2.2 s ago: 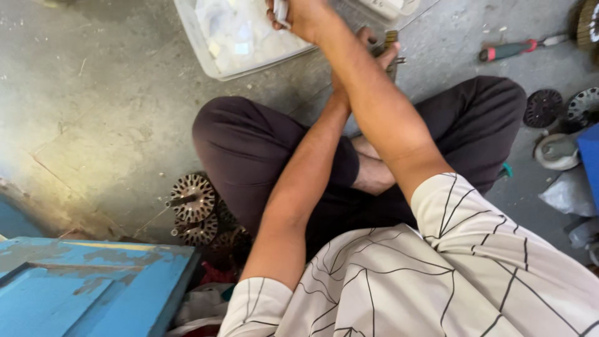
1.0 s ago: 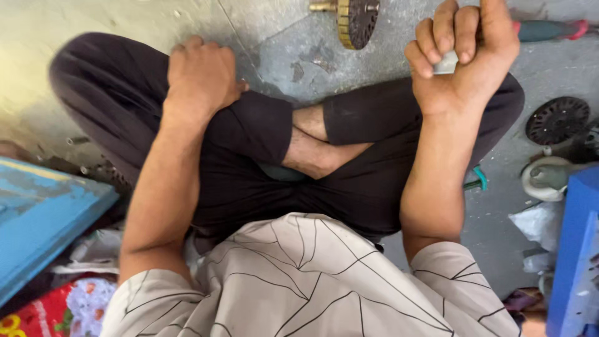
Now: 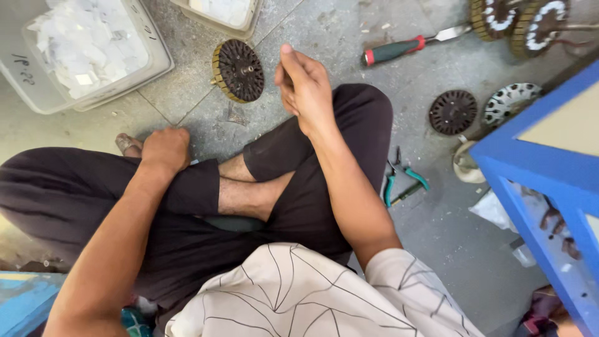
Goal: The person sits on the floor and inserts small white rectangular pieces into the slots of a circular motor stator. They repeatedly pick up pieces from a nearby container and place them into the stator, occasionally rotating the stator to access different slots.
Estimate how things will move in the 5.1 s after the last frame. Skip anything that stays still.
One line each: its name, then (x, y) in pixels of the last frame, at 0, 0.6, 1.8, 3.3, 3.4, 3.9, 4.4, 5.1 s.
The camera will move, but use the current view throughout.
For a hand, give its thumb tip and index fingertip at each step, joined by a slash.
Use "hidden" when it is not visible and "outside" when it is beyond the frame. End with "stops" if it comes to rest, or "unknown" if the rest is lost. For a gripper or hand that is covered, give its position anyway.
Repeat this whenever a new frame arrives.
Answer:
small white rectangular piece: hidden (198, 122) (206, 124) (228, 58) (231, 63) (226, 62) (236, 62) (239, 66)
left hand: (180, 148)/(181, 143) (191, 118)/(186, 113) (206, 125)/(198, 111) (224, 65)/(218, 61) (229, 71)/(222, 70) (222, 72)/(218, 67) (228, 61)/(230, 57) (229, 67)/(227, 58)
right hand: (287, 48)/(283, 81) (263, 27)/(262, 62) (250, 42)/(246, 48) (237, 60)/(242, 56) (237, 63)/(242, 60) (231, 65)/(225, 54) (243, 65)/(237, 56) (243, 69)/(240, 62)

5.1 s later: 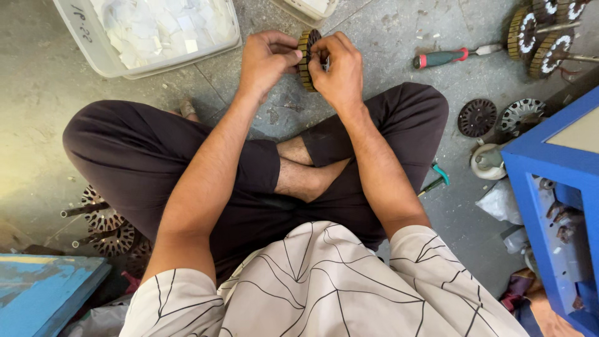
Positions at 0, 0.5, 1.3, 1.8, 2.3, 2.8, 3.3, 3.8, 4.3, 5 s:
handful of small white insulation pieces: hidden hidden hidden (331, 75) (341, 67) (341, 63) (341, 59) (344, 51) hidden hidden
small white rectangular piece: hidden hidden hidden hidden (318, 38) (318, 39) (314, 51) (323, 42) (319, 49) (314, 57)
left hand: (299, 53)/(297, 44) (299, 55)/(298, 45) (291, 55)/(294, 34) (326, 72)/(328, 64) (313, 40)/(307, 37) (314, 42)/(309, 36) (310, 54)/(304, 55) (302, 47)/(295, 26) (310, 47)/(306, 48) (301, 49)/(299, 46)
right hand: (316, 57)/(315, 50) (320, 63)/(323, 47) (313, 46)/(315, 43) (342, 27)/(314, 43) (335, 34)/(330, 45) (323, 40)/(328, 36) (316, 50)/(321, 48) (327, 47)/(329, 36) (320, 56)/(320, 52) (320, 61)/(322, 51)

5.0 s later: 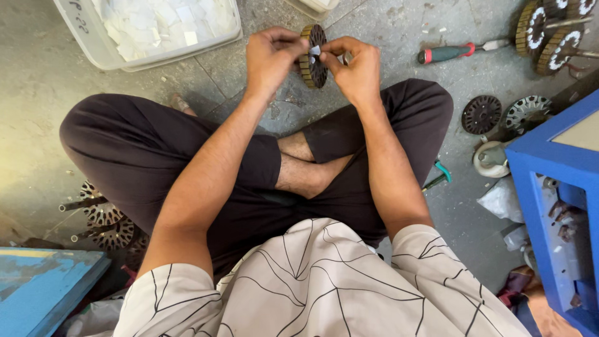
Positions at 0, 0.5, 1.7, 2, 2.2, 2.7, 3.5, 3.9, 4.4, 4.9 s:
small white rectangular piece: hidden hidden hidden hidden (308, 36) (308, 40) (316, 41) (324, 33) (311, 47) (314, 48)
left hand: (303, 42)/(301, 39) (299, 53)/(300, 37) (307, 48)/(313, 32) (329, 62)/(324, 55) (305, 28)/(309, 25) (304, 29)/(311, 29) (312, 45)/(305, 44) (311, 46)/(306, 35) (305, 45)/(300, 43) (300, 40)/(298, 35)
right hand: (322, 55)/(324, 45) (319, 52)/(319, 46) (326, 26)/(314, 27) (345, 19)/(313, 26) (328, 25)/(317, 22) (318, 35)/(321, 35) (321, 37)/(327, 38) (329, 35)/(330, 26) (320, 46)/(318, 39) (317, 56)/(320, 34)

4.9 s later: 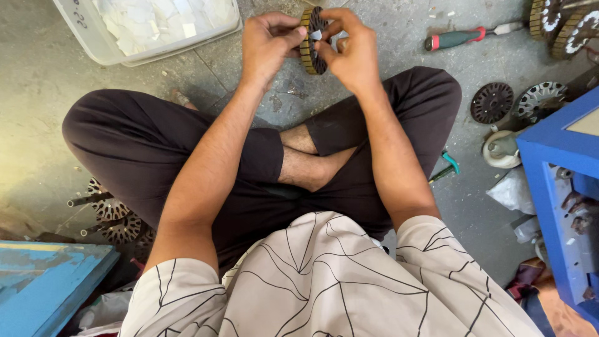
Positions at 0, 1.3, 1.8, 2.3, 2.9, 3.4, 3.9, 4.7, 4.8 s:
handful of small white insulation pieces: hidden (337, 54) (342, 47) (347, 65) hidden hidden hidden hidden hidden
small white rectangular piece: hidden hidden (325, 34) (311, 13) (314, 19) (315, 20) (312, 30) stops
left hand: (302, 28)/(300, 23) (331, 49)/(327, 40) (322, 32)/(324, 18) (306, 13)/(303, 15) (311, 17)/(304, 19) (310, 20)/(307, 19) (305, 34)/(301, 34) (311, 32)/(306, 31) (312, 30)/(307, 26)
right hand: (320, 44)/(322, 21) (351, 3)/(319, 26) (353, 3)/(341, 34) outside/(351, 48) (320, 21)/(321, 17) (320, 23)/(324, 21) (314, 34)/(315, 23) (324, 31)/(324, 25) (323, 34)/(323, 28)

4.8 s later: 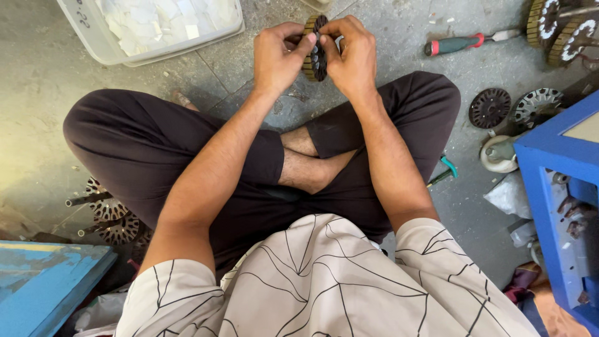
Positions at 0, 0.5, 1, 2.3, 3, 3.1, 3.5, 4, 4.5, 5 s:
circular slotted motor stator with shaft: (315, 49) (318, 41) (316, 42) (320, 45) (320, 45) (320, 45) (320, 45) (316, 39) stops
left hand: (313, 34)/(308, 30) (302, 29)/(302, 21) (298, 36)/(302, 24) (322, 29)/(316, 27) (311, 34)/(311, 34) (309, 36)/(308, 37) (316, 36)/(317, 29) (316, 42)/(311, 34) (307, 32)/(309, 17) (301, 36)/(305, 16)
right hand: (325, 38)/(325, 33) (321, 43)/(325, 18) (321, 37)/(323, 31) (344, 12)/(322, 14) (324, 30)/(330, 30) (321, 31)/(328, 31) (326, 26)/(326, 18) (327, 27)/(329, 20) (326, 29)/(325, 24) (323, 30)/(326, 17)

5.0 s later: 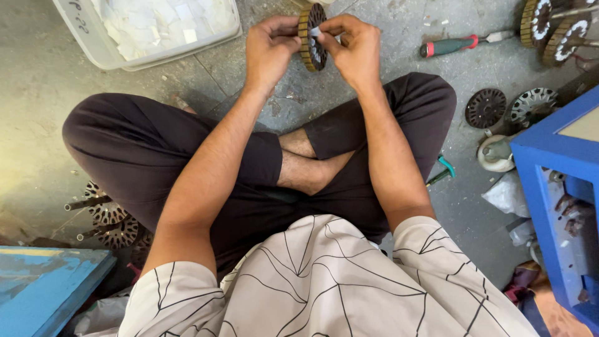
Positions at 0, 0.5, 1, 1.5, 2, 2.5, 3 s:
handful of small white insulation pieces: hidden hidden (334, 64) (338, 38) hidden hidden hidden
small white rectangular piece: hidden hidden hidden (303, 31) (314, 27) (311, 32) (321, 23)
left hand: (297, 39)/(301, 20) (293, 39)/(294, 18) (327, 61)/(322, 54) (297, 21)/(297, 13) (313, 32)/(309, 30) (306, 37)/(300, 37) (308, 29)/(301, 24)
right hand: (319, 33)/(322, 20) (314, 27)/(315, 23) (346, 8)/(311, 16) (314, 39)/(322, 26) (322, 20)/(323, 21) (314, 28)/(316, 23) (327, 22)/(329, 17)

